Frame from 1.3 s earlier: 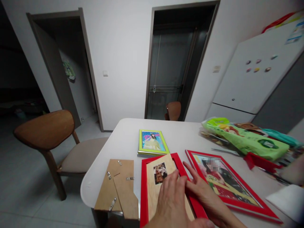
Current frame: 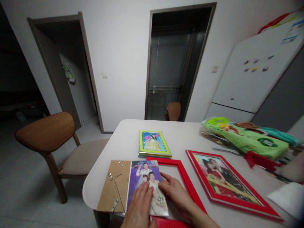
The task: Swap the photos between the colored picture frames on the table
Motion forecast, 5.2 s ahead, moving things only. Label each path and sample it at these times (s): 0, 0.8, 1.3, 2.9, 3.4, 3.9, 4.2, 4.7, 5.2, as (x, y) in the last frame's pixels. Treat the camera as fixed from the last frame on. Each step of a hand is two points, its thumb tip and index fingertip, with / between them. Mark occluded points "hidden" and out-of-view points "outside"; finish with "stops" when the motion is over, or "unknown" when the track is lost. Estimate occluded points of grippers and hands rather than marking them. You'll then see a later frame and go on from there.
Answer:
brown backing board with stand: (118, 186) (118, 186) (118, 186) (181, 199) (178, 187) (177, 186) (177, 185) (173, 187) (170, 188)
purple wedding photo with beige insert sheet: (147, 187) (180, 191) (175, 188) (168, 166) hidden hidden hidden hidden hidden
left hand: (146, 220)/(153, 188) (155, 185)/(150, 171) (165, 220)/(164, 192) outside/(172, 210) outside/(171, 205) outside/(169, 215) outside/(170, 214) outside/(169, 209) outside/(169, 207)
right hand: (158, 182)/(155, 171) (187, 177)/(181, 170) (180, 175)/(174, 165) unknown

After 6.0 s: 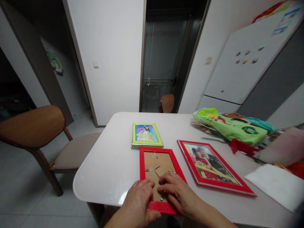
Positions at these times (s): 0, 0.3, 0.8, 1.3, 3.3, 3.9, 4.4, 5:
red picture frame: (161, 177) (162, 177) (174, 176) (217, 168) (212, 163) stops
brown backing board with stand: (161, 174) (161, 175) (174, 175) hidden hidden hidden hidden hidden
lime green picture frame: (146, 134) (146, 134) (146, 134) (146, 134) (181, 174) (155, 179) stops
brown backing board with stand: hidden hidden hidden hidden (190, 174) (155, 178) stops
left hand: (159, 220)/(155, 201) (158, 219)/(155, 201) (177, 218)/(170, 203) (233, 193)/(193, 149) (183, 218)/(192, 201) (181, 212)/(191, 205) (139, 179)/(138, 163) (141, 179)/(137, 163)
right hand: (167, 191)/(156, 192) (174, 206)/(161, 206) (194, 185)/(184, 175) (218, 173)/(207, 161) (198, 167)/(190, 152) (174, 177)/(168, 167) (167, 169)/(162, 168) (141, 175)/(142, 173)

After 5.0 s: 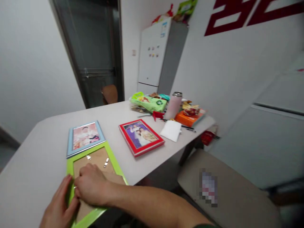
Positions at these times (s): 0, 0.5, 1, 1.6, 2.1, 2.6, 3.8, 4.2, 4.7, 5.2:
lime green picture frame: (95, 184) hidden hidden (89, 186) (91, 191) (100, 182) (83, 188) (104, 178) (90, 188) (90, 188)
brown backing board with stand: (95, 181) (98, 169) (102, 174) (63, 197) (33, 216) (17, 224) hidden hidden hidden hidden
yellow-dress photo with beige insert sheet: hidden hidden hidden hidden hidden (95, 183) (71, 184) (53, 205) (59, 203) (57, 183)
right hand: (76, 192)/(80, 186) (92, 162)/(92, 161) (92, 170)/(89, 164) (95, 193)/(88, 185) (91, 183)/(85, 176) (112, 166)/(111, 154) (94, 164)/(102, 142) (115, 159)/(116, 149) (80, 180)/(81, 172) (86, 167)/(83, 164)

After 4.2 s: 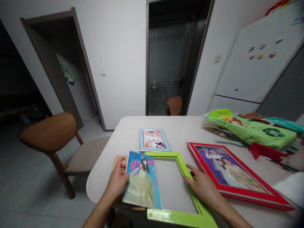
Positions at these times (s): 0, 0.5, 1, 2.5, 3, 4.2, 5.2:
brown backing board with stand: hidden hidden hidden (124, 179) (161, 181) (173, 182) (169, 183)
brown backing board with stand: (120, 171) (120, 171) (120, 171) (122, 180) (156, 182) (172, 180) (166, 182)
yellow-dress photo with beige insert sheet: (142, 180) (145, 181) (156, 168) (171, 184) (171, 184) hidden hidden
left hand: (127, 174)/(125, 157) (146, 204)/(146, 176) (149, 172)/(149, 163) (115, 206)/(119, 184) (163, 216)/(155, 185) (175, 227)/(164, 191) outside/(164, 198)
right hand: (186, 174)/(186, 164) (157, 174)/(154, 166) (168, 166)/(162, 162) (130, 202)/(130, 182) (178, 202)/(165, 185) (184, 176)/(180, 177) (161, 169)/(158, 170)

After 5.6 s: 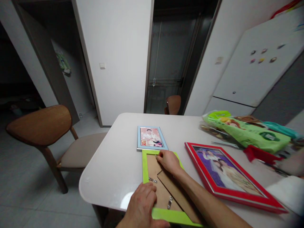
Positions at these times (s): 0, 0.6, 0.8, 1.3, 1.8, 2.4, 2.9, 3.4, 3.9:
lime green picture frame: (168, 185) (169, 186) (166, 184) (171, 184) (215, 168) (228, 168) (229, 171) stops
light blue picture frame: (152, 138) (152, 138) (152, 138) (152, 138) (152, 138) (152, 138) (153, 142) (160, 178) (152, 165)
pink portrait photo with beige insert sheet: (151, 137) (151, 137) (151, 137) (151, 137) (151, 137) (151, 137) (152, 140) (159, 176) hidden
left hand: outside/(159, 204) outside/(159, 205) outside/(159, 205) (174, 226)/(168, 203) outside/(216, 188) (216, 191)/(218, 174) (161, 162)/(158, 153) (177, 211)/(174, 208) (144, 182)/(137, 164)
right hand: (159, 156)/(159, 158) (163, 180)/(161, 183) (177, 208)/(166, 208) (199, 182)/(192, 171) (217, 178)/(201, 159) (249, 167)/(243, 160) (181, 178)/(176, 166) (186, 180)/(183, 167) (159, 183)/(156, 169)

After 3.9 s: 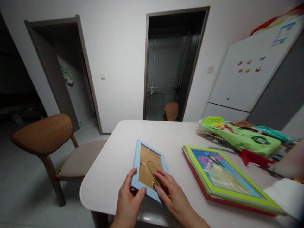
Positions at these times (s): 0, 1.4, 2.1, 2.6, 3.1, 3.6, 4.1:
light blue picture frame: (151, 170) (157, 183) (156, 182) (157, 183) (157, 181) (160, 183) (165, 182)
small brown backing board with stand: (151, 168) (157, 180) (155, 180) (156, 181) (155, 179) (129, 176) (121, 181)
left hand: (142, 185)/(136, 169) (151, 218)/(148, 201) (150, 218)/(149, 199) (153, 219)/(148, 201) (152, 210)/(150, 192) (122, 172)/(122, 167) (127, 175)/(124, 162)
right hand: (157, 187)/(154, 174) (169, 175)/(165, 175) (144, 172)/(143, 175) (151, 160)/(149, 158) (162, 186)/(157, 175) (168, 175)/(167, 166) (177, 173)/(175, 160)

